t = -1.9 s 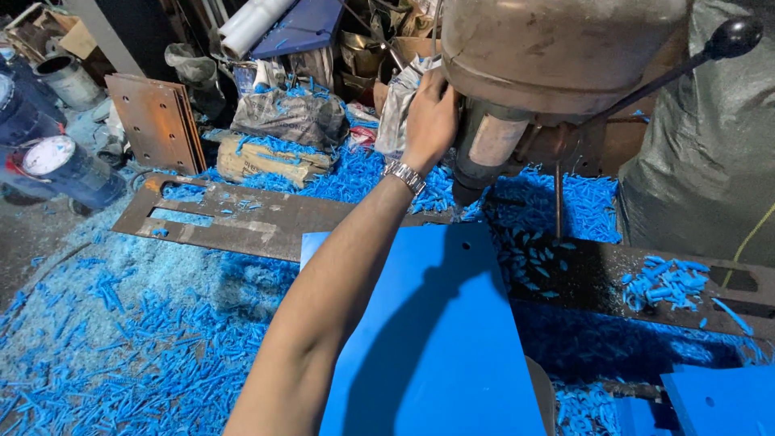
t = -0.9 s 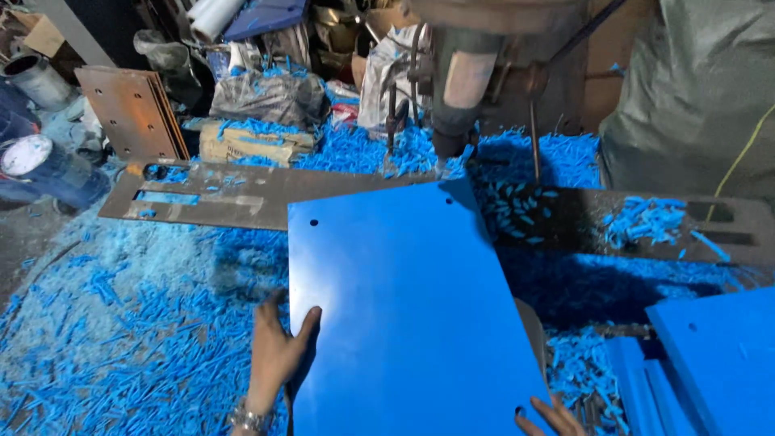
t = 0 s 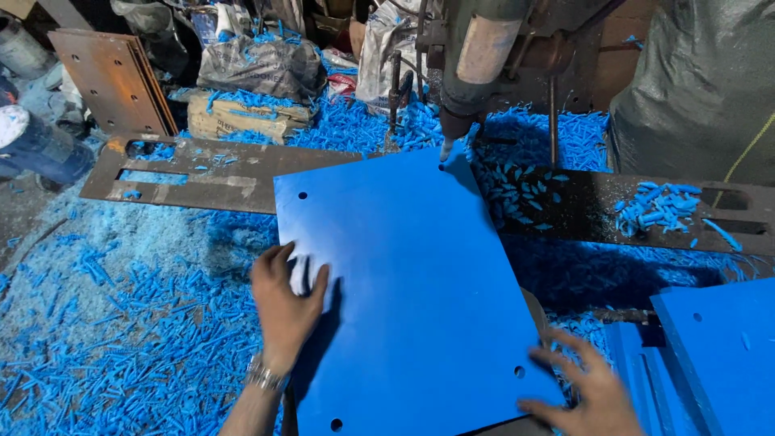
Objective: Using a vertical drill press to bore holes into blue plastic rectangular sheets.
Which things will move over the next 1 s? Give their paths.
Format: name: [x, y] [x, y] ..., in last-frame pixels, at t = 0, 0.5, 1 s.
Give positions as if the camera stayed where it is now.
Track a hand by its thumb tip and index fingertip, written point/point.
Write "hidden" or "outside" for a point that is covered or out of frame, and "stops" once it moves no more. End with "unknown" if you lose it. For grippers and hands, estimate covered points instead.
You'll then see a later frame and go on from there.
left hand: [331, 270]/[295, 244] [431, 203]/[395, 149] [431, 206]/[397, 152]

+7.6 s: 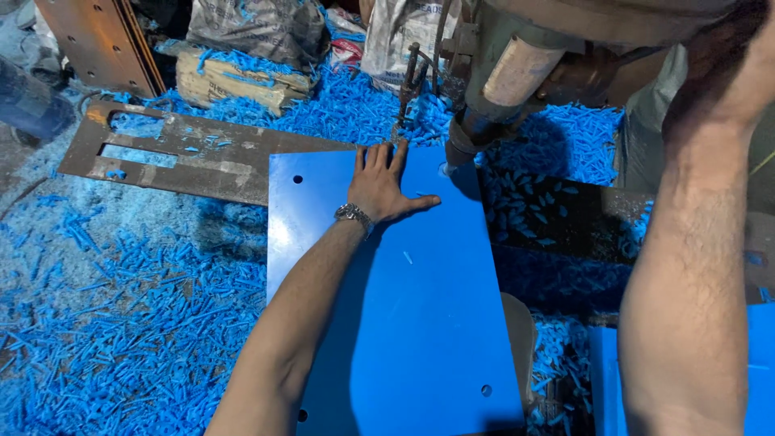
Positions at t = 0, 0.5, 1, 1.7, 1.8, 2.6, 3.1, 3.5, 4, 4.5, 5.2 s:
drill press feed lever with black knob: [642, 53] [652, 49] [666, 43] [659, 46] [660, 49] [668, 51] [661, 57] [655, 57] [660, 60] [654, 65] [652, 77]

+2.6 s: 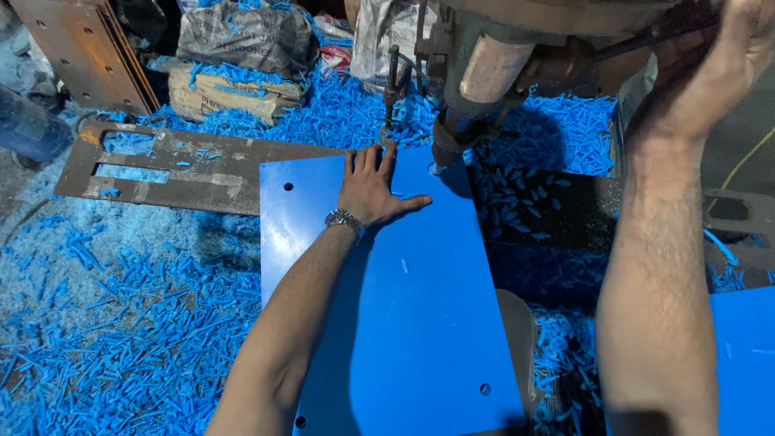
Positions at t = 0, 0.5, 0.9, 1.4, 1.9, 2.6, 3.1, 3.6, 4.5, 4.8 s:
drill press feed lever with black knob: [642, 42] [634, 49] [627, 49] [633, 51] [628, 57] [628, 69] [623, 70] [615, 71] [607, 75] [612, 80]
right hand: [737, 3]/[715, 0] [738, 17]/[705, 11] [739, 22]/[708, 10] [742, 25]/[714, 16] [731, 42]/[692, 56] [731, 48]/[687, 61] [726, 54]/[684, 66] [724, 62]/[688, 66] [712, 81]/[675, 102] [707, 85]/[667, 101]

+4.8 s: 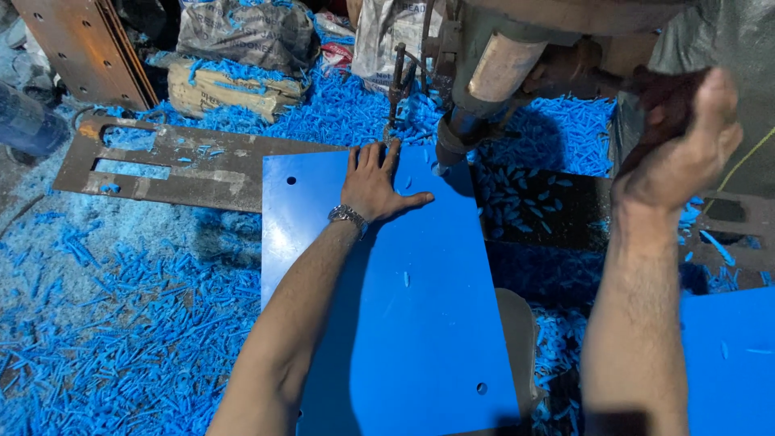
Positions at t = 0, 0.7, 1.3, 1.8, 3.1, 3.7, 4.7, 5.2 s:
blue plastic sheet with corner holes: [381, 288] [380, 288] [380, 287] [379, 287] [382, 288] [355, 291] [373, 293] [377, 286]
drill press feed lever with black knob: [624, 82] [625, 89] [619, 87] [615, 92] [624, 159] [613, 31] stops
left hand: [429, 202]/[394, 136] [430, 203]/[396, 137] [431, 200]/[397, 134] [432, 201]/[398, 134] [431, 209]/[402, 144] outside/[289, 383] [246, 306]/[214, 279] [251, 310]/[218, 289]
right hand: [715, 89]/[675, 105] [711, 98]/[667, 118] [700, 108]/[658, 127] [692, 118]/[648, 140] [591, 103]/[578, 116] [451, 333]/[468, 324] [471, 357]/[477, 371] [470, 360]/[459, 375]

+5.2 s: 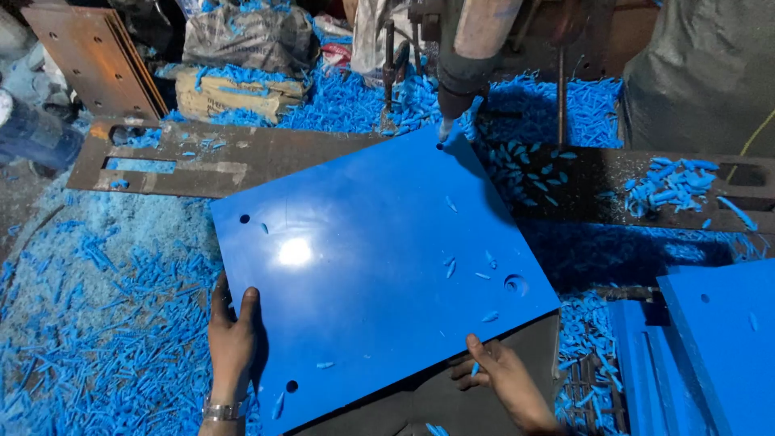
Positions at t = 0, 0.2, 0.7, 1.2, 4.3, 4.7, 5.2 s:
blue plastic sheet with corner holes: [377, 270] [373, 274] [372, 272] [373, 275] [368, 275] stops
drill press feed lever with black knob: [581, 5] [581, 5] outside [629, 58] hidden outside outside
left hand: [255, 295]/[225, 277] [282, 278]/[240, 252] [428, 182]/[388, 130] [430, 188]/[390, 132] stops
right hand: [472, 340]/[463, 358] [470, 343]/[460, 368] [642, 196]/[667, 189] [675, 162]/[687, 154] unknown

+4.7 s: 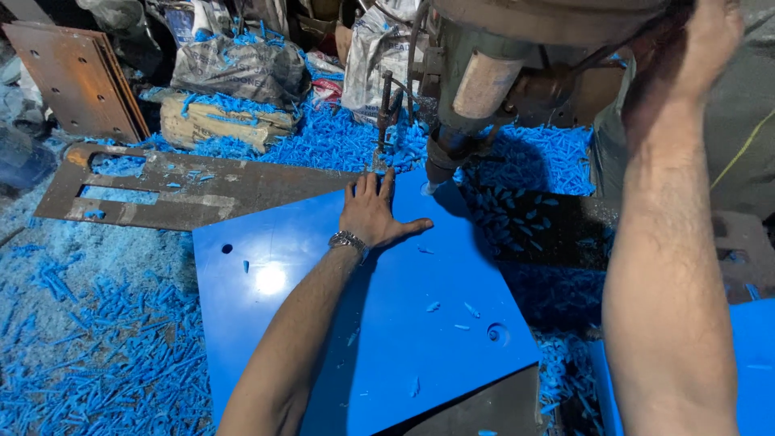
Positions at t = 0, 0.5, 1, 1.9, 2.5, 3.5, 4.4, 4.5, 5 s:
blue plastic sheet with corner holes: [361, 312] [357, 311] [359, 311] [359, 311] [355, 312] [356, 300] [350, 297] stops
drill press feed lever with black knob: [612, 48] [615, 50] [613, 55] [613, 68] [607, 80] [590, 93] [574, 109] [576, 102] [587, 112]
right hand: outside outside [703, 12]/[684, 0] [720, 28]/[675, 51] [714, 51]/[669, 68] [671, 77]/[641, 80] [645, 94]/[620, 113] [647, 96]/[625, 107] [637, 107]/[617, 118]

